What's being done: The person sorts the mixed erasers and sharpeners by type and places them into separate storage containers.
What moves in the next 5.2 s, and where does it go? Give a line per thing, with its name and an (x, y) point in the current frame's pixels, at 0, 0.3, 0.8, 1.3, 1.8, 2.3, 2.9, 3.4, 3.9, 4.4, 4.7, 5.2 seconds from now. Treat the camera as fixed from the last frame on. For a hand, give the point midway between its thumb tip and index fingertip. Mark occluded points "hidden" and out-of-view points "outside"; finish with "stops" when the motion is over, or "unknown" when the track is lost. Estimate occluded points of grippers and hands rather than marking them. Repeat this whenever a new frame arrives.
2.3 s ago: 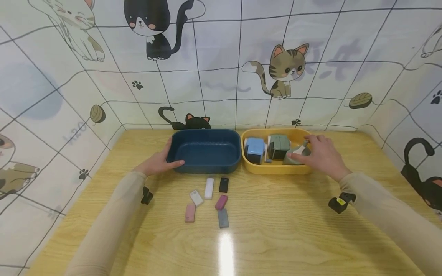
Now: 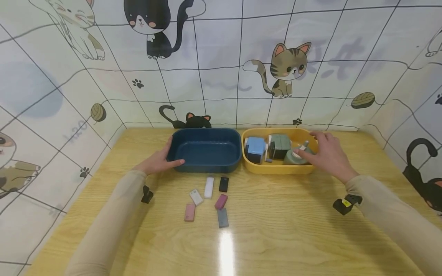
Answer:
right hand: (305, 142) (307, 141) (312, 138) (288, 153) (248, 192) (230, 202) (227, 206) stops

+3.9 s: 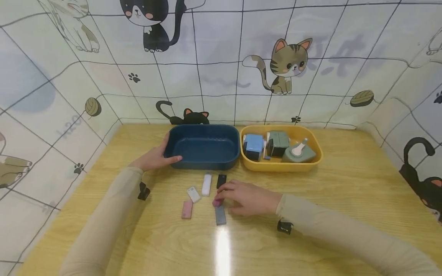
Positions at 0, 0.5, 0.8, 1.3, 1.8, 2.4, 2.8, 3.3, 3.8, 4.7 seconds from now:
magenta eraser: (218, 202) (218, 202) (219, 201) (223, 202) (224, 201) (225, 200) (226, 200) (226, 200) (226, 199) (227, 183)
right hand: (225, 204) (224, 204) (224, 204) (226, 204) (225, 203) (226, 203) (227, 203) (227, 203) (227, 202) (227, 185)

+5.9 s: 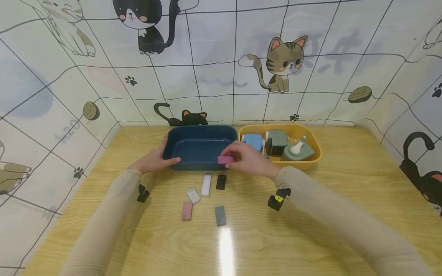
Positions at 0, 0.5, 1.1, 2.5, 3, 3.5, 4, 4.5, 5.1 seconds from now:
magenta eraser: (226, 159) (222, 151) (222, 147) (225, 142) (220, 141) (219, 144) (212, 149) (213, 154) (213, 154)
right hand: (226, 163) (223, 153) (223, 149) (227, 144) (221, 142) (221, 145) (215, 149) (212, 147) (214, 152)

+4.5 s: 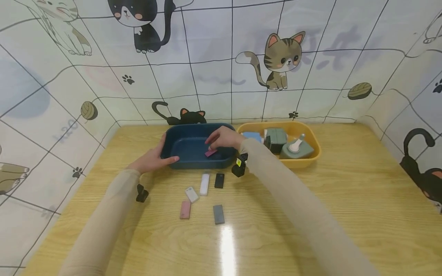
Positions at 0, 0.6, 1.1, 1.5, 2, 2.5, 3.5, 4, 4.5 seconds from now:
right hand: (210, 146) (211, 151) (217, 182) (217, 187) (218, 185) (217, 184) (223, 185) (222, 186) (220, 183)

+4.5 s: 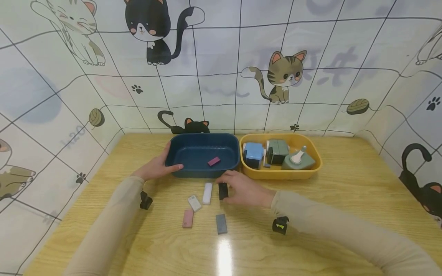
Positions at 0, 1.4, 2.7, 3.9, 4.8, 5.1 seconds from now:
black eraser: (223, 191) (221, 179) (212, 162) (216, 151) (221, 156) (219, 158)
right hand: (222, 193) (220, 180) (212, 164) (215, 151) (222, 158) (219, 159)

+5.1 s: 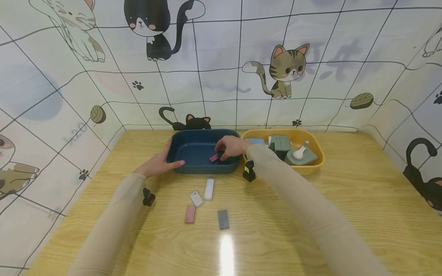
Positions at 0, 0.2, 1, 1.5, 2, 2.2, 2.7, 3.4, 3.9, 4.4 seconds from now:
right hand: (221, 155) (220, 155) (221, 156) (219, 163) (213, 179) (211, 187) (212, 193) (213, 198) stops

